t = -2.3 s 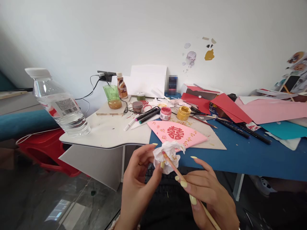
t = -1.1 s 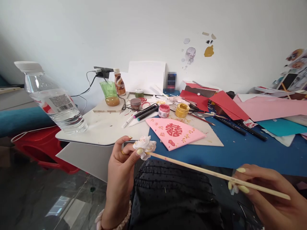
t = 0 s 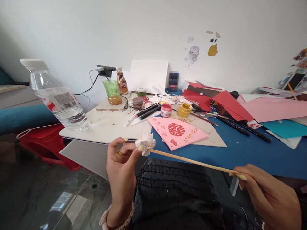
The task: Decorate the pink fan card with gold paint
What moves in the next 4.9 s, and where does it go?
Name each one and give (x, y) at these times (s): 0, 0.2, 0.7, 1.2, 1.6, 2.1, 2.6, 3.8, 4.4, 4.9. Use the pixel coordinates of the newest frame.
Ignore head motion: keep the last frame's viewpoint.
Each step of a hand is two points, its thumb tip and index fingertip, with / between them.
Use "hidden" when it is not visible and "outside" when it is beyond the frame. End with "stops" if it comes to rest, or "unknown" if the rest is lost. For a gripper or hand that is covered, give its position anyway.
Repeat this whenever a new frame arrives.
crumpled white tissue: (146, 144) (144, 141) (146, 142) (147, 143) (131, 142) (146, 143) (148, 138) (156, 137) (154, 136) (161, 142)
left hand: (142, 146)/(124, 141) (138, 144)/(122, 139) (142, 144)/(125, 141) (142, 146)/(123, 144) (124, 145)/(105, 147) (141, 145)/(124, 148) (144, 144)/(129, 145) (152, 141)/(140, 138) (148, 139)/(138, 138) (157, 143)/(144, 138)
right hand: (238, 174)/(233, 176) (227, 169)/(225, 167) (222, 171)/(222, 170) (211, 167)/(213, 171) (236, 174)/(233, 177) (228, 177)/(225, 178) (227, 175)/(224, 177) (223, 177)/(218, 181) (222, 176)/(217, 176) (223, 172)/(217, 174)

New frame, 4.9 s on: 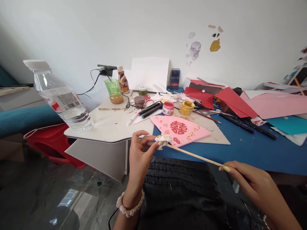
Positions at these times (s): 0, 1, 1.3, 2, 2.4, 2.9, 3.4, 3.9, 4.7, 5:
crumpled white tissue: (164, 140) (156, 140) (154, 140) (133, 129) (136, 125) stops
long wooden stick: (199, 157) (198, 161) (194, 161) (195, 155) (203, 145) (228, 124) (264, 111) (235, 91) (214, 97) (214, 97)
left hand: (160, 141)/(147, 136) (152, 140)/(137, 139) (152, 140)/(136, 139) (133, 131)/(116, 130) (127, 125)/(121, 123) (138, 134)/(128, 131) (127, 141)/(116, 139) (126, 140)/(116, 139) (131, 141)/(120, 142) (130, 141)/(120, 141)
right hand: (227, 169)/(221, 171) (212, 169)/(209, 164) (211, 170)/(207, 168) (215, 167)/(212, 174) (220, 161)/(215, 164) (236, 152)/(226, 144) (258, 115)/(252, 106) (244, 88)/(234, 89) (217, 95)/(210, 97) (217, 95)/(210, 97)

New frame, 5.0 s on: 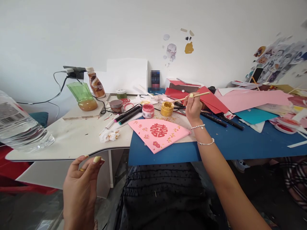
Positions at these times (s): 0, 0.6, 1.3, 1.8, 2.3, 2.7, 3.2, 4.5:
long wooden stick: (189, 98) (188, 98) (187, 98) (198, 96) (191, 96) (192, 94) (190, 94) (190, 96)
left hand: (100, 156)/(87, 158) (100, 157)/(87, 155) (101, 157)/(89, 156) (105, 158)/(96, 151) (108, 155)/(103, 153) (128, 134)/(117, 124) (134, 125)/(126, 120) (134, 125)/(128, 119)
right hand: (191, 96)/(186, 98) (188, 96)/(185, 99) (188, 96)/(184, 98) (209, 90)/(201, 96) (206, 91)/(200, 98) (204, 93)/(199, 95) (206, 92)/(197, 97) (201, 93)/(197, 101)

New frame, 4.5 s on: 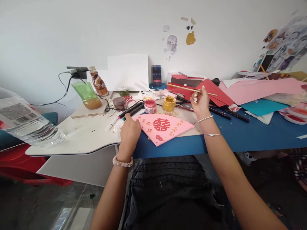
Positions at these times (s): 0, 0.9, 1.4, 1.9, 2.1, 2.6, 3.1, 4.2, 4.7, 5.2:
long wooden stick: (192, 89) (205, 114) (200, 116) (198, 117) (198, 117) (203, 124) (221, 134) (206, 133) (211, 126) (203, 109)
pink fan-shaped card: (162, 127) (161, 126) (157, 133) (159, 142) (160, 140) (159, 136) (158, 135) (156, 133) stops
left hand: (136, 121)/(130, 115) (139, 111)/(134, 114) (131, 128)/(123, 124) (168, 161)/(162, 144) (168, 157)/(165, 144) (157, 151)/(156, 145) (157, 151)/(155, 145) (155, 148)/(153, 144) stops
right hand: (203, 85)/(199, 94) (212, 117)/(207, 117) (208, 118)/(204, 118) (205, 119)/(199, 116) (205, 120)/(199, 117) (203, 121)/(201, 122) (222, 126)/(211, 123) (183, 123)/(185, 127) (182, 119)/(181, 124) (179, 110)/(180, 116)

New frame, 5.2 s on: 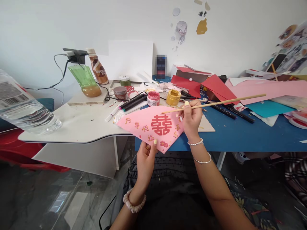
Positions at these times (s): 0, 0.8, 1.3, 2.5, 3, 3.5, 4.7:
right hand: (186, 104)/(186, 110) (180, 107)/(181, 112) (180, 107)/(181, 112) (181, 108)/(181, 114) (179, 109)/(180, 114) (180, 109)/(181, 114) (182, 107)/(180, 109)

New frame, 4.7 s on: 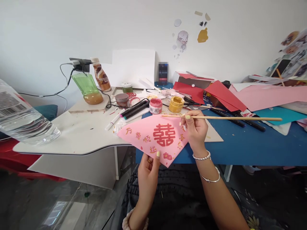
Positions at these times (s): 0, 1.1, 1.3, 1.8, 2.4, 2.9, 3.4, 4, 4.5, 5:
long wooden stick: (221, 118) (216, 110) (216, 110) (216, 110) (218, 110) (218, 110) (221, 110) (220, 111) (234, 120) (210, 173)
pink fan-shaped card: (160, 137) (160, 137) (160, 137) (160, 138) (160, 137) (160, 137) (160, 137) (161, 137) (162, 136) (166, 139)
left hand: (159, 153)/(158, 149) (160, 153)/(158, 148) (160, 153)/(158, 147) (159, 153)/(158, 148) (159, 153)/(157, 148) (159, 153)/(157, 148) (159, 153)/(158, 148) (160, 153)/(158, 148) (158, 152)/(155, 146) (164, 152)/(166, 162)
right hand: (188, 116)/(186, 118) (185, 116)/(181, 120) (186, 116)/(181, 120) (185, 116)/(180, 120) (188, 116)/(183, 120) (188, 116)/(183, 120) (191, 115)/(185, 120) (189, 115)/(184, 119) (202, 115)/(195, 119) (196, 143)/(186, 135)

